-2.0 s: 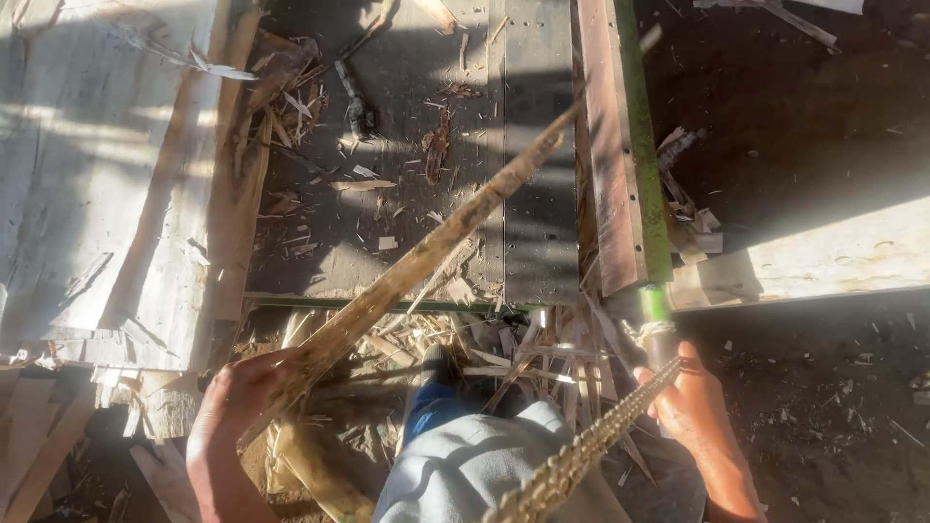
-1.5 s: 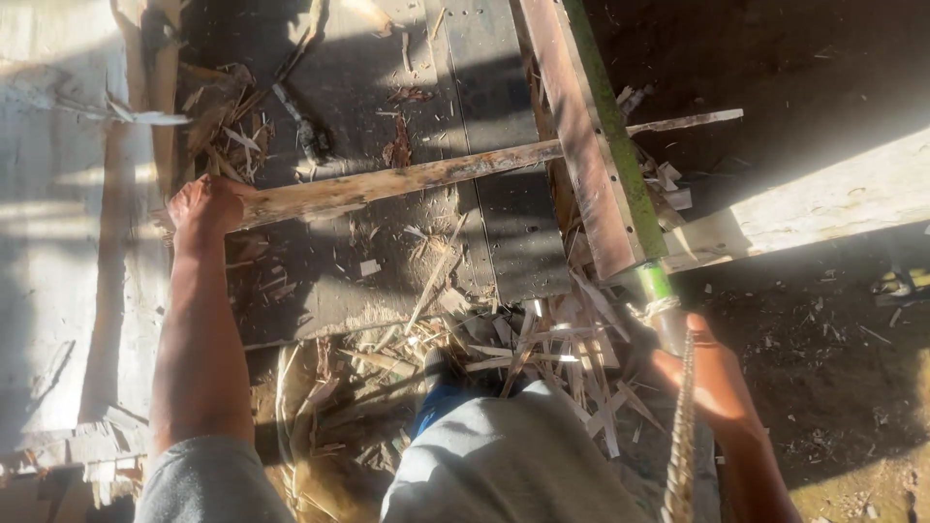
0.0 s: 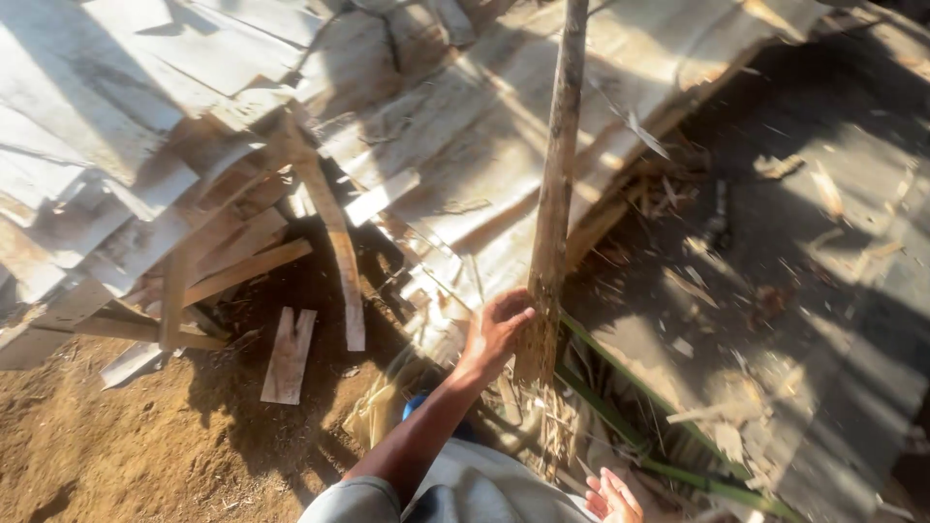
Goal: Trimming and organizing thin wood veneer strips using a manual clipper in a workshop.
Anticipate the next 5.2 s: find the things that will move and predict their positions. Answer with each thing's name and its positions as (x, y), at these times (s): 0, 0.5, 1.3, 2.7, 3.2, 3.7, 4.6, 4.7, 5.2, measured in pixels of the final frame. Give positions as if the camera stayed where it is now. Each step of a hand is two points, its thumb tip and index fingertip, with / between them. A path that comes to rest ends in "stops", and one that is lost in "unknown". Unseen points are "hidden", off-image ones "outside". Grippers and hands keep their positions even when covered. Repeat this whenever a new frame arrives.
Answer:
long wide veneer sheet: (610, 131) (610, 131) (612, 126) (602, 127) (650, 183) (675, 212) (757, 305) (756, 299) (782, 329)
orange-stained veneer scrap: (636, 128) (636, 128) (636, 128) (637, 99) (651, 177) (664, 251) (519, 294) (533, 288) outside
left hand: (533, 313)/(533, 293) (430, 194)/(409, 166) (450, 247)/(448, 221) (567, 259)/(569, 259) (648, 192)/(665, 208) (704, 261)/(702, 233) (538, 297)/(536, 303) (570, 311)/(571, 315) (776, 489)/(765, 385)
right hand: (607, 478)/(603, 470) (540, 352)/(562, 341) (493, 255)/(518, 259) (621, 384)/(632, 373) unknown

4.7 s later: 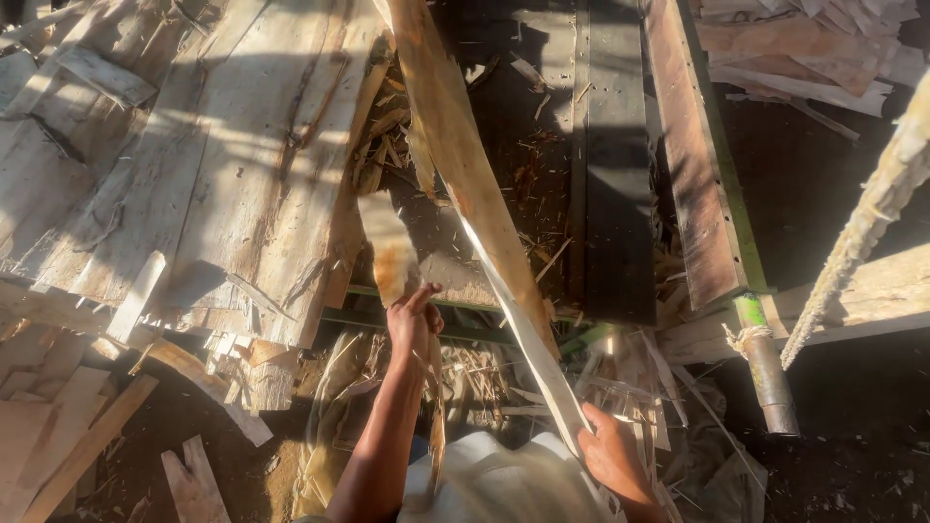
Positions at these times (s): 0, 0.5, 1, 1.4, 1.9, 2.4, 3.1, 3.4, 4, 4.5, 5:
green clipper blade lever: (702, 167) (702, 167) (702, 167) (702, 167) (702, 167) (702, 167) (755, 197) (763, 185) (752, 175) (745, 173) (719, 195)
long wide veneer sheet: (472, 189) (488, 191) (536, 235) (655, 209) (578, 220) (602, 228) (616, 240) (626, 236) (625, 251) (631, 220) (627, 216)
orange-stained veneer scrap: (401, 283) (872, 265) hidden hidden hidden hidden hidden hidden hidden hidden hidden
left hand: (431, 282)/(439, 284) (629, 306)/(576, 239) (545, 331)/(537, 277) (643, 320)/(647, 255) (527, 354)/(504, 331) (571, 377)/(564, 339) (589, 380)/(582, 350) (587, 386)/(588, 345) (597, 378)/(599, 343) (605, 359)/(595, 327) (596, 348)/(590, 325)
right hand: (574, 428)/(578, 419) (567, 430)/(577, 406) (562, 455)/(566, 416) (611, 433)/(606, 400) (598, 409)/(592, 400) (626, 405)/(614, 397) (785, 409)/(757, 388) (780, 413)/(774, 394) (781, 400)/(775, 379) (763, 400)/(762, 370) (729, 404)/(737, 385)

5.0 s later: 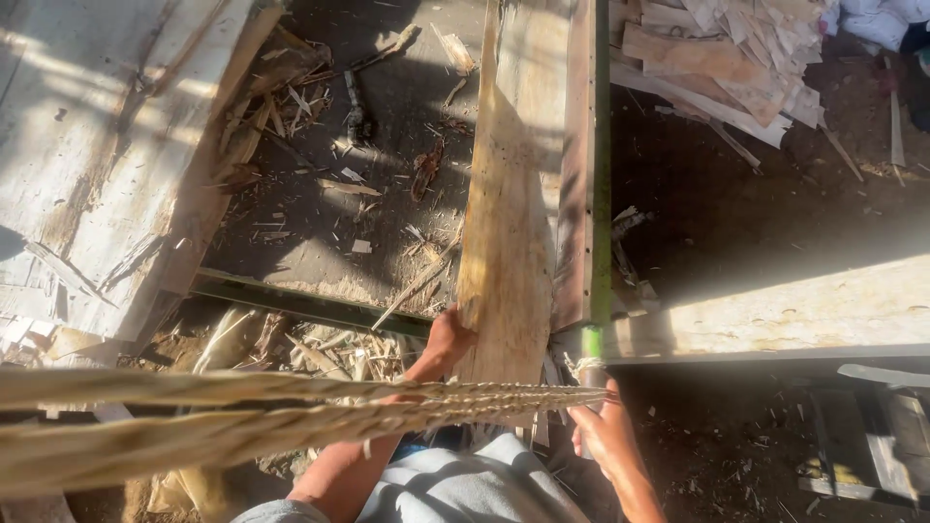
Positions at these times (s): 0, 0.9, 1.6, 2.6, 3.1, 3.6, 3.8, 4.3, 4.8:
green clipper blade lever: (587, 182) (607, 180) (591, 181) (602, 176) (610, 180) (588, 187) (608, 175) stops
long wide veneer sheet: (514, 196) (522, 177) (490, 174) (506, 102) (493, 182) (458, 209) (456, 202) (476, 195) (510, 206)
left hand: (474, 335)/(472, 310) (484, 270)/(485, 248) (445, 288)/(438, 259) (442, 258)/(448, 247) (429, 324)/(426, 303) (425, 352)/(408, 318) (419, 362)/(417, 345) (446, 341)/(448, 333) (453, 371)/(457, 350)
right hand: (574, 402)/(588, 381) (595, 393)/(609, 374) (568, 402)/(572, 394) (572, 400)/(582, 386) (572, 395)/(584, 385) (593, 394)/(577, 378) (550, 394)/(539, 381) (506, 367)/(511, 360) (514, 390)/(515, 377)

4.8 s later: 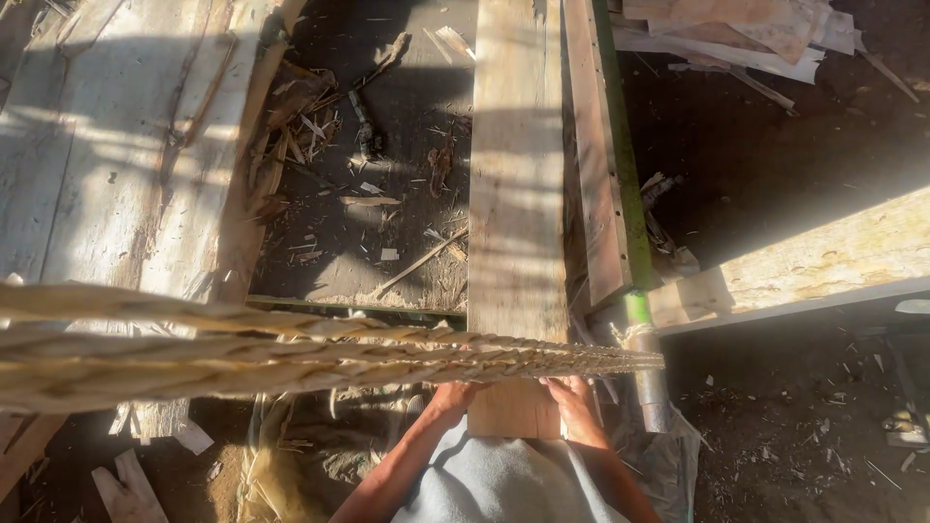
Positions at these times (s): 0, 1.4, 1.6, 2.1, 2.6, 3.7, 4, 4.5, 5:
green clipper blade lever: (610, 160) (598, 143) (594, 151) (608, 156) (614, 161) (596, 164) (590, 167) (534, 152) (534, 152)
long wide veneer sheet: (517, 203) (513, 204) (525, 188) (533, 155) (534, 164) (524, 160) (491, 185) (421, 201) (314, 214)
left hand: (486, 370)/(488, 350) (495, 382)/(498, 360) (502, 361)/(500, 330) (516, 290)/(508, 253) (509, 282)/(500, 247) (506, 290)/(487, 259) (449, 329)/(446, 295) (339, 356)/(345, 331) (265, 319)/(266, 302)
right hand: (550, 382)/(549, 368) (641, 377)/(641, 344) (618, 380)/(622, 347) (626, 373)/(634, 342) (626, 367)/(640, 334) (610, 370)/(621, 356) (603, 372)/(618, 357) (572, 375)/(555, 352) (494, 375)/(486, 374)

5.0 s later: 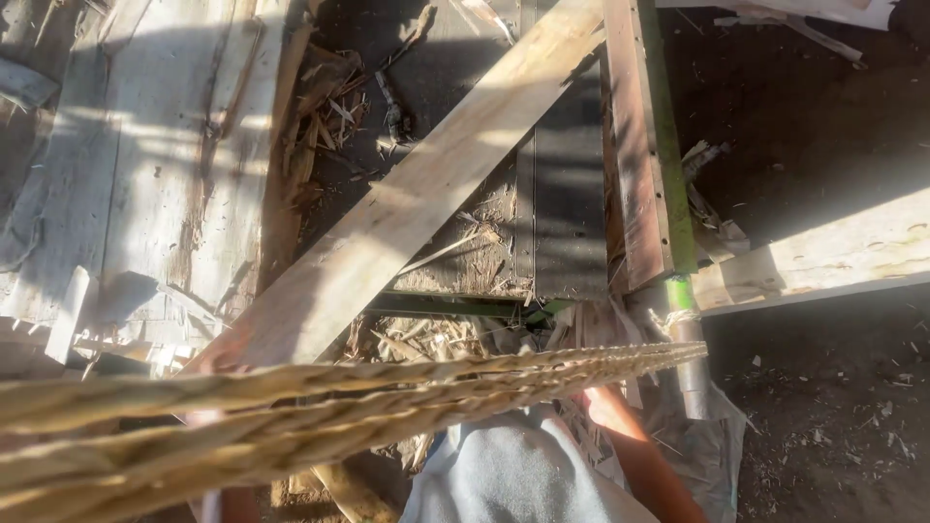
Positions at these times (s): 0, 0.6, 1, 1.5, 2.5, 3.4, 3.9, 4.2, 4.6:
green clipper blade lever: (648, 145) (648, 145) (648, 145) (702, 159) (674, 160) (663, 166) (649, 171) (645, 167) (685, 130)
long wide veneer sheet: (407, 203) (380, 230) (293, 253) (312, 185) (359, 186) (367, 165) (374, 176) (349, 182) (319, 188)
left hand: (364, 312)/(361, 294) (345, 288)/(343, 280) (277, 283)/(282, 278) (196, 210)/(198, 202) (366, 205)/(369, 207) (384, 181)/(375, 180) (390, 194)/(380, 189) (383, 199)/(377, 193) (374, 230)/(368, 223)
right hand: (582, 367)/(571, 365) (672, 360)/(660, 354) (697, 364)/(679, 366) (702, 381)/(707, 346) (671, 363)/(690, 346) (661, 375)/(681, 361) (645, 377)/(656, 364) (646, 371)/(652, 361) (710, 324)/(687, 311)

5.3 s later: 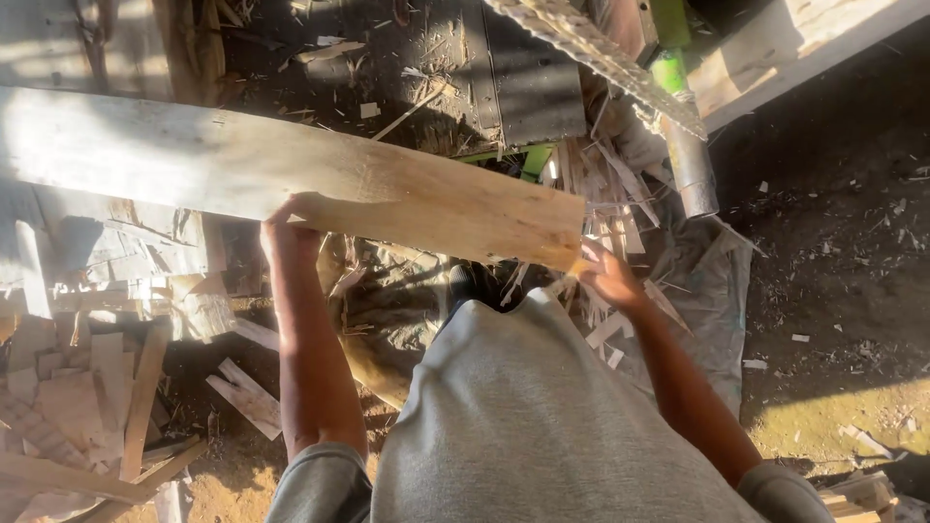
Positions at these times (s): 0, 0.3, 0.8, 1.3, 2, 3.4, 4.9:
green clipper blade lever: (657, 29) (657, 29) (657, 29) (657, 29) (657, 29) (657, 29) outside
long wide veneer sheet: (276, 167) (280, 170) (287, 165) (281, 167) (242, 129) (351, 126) (327, 60)
left hand: (293, 198)/(302, 192) (287, 199)/(295, 193) (301, 193)/(305, 192) (318, 199)/(294, 185) (261, 131)/(221, 121) (462, 170)/(433, 139) (473, 94)/(472, 101)
right hand: (578, 273)/(584, 240) (588, 270)/(580, 259) (594, 253)/(595, 257) (609, 257)/(618, 223) (547, 285)/(555, 270) (611, 241)/(623, 221) (665, 186)/(673, 146)

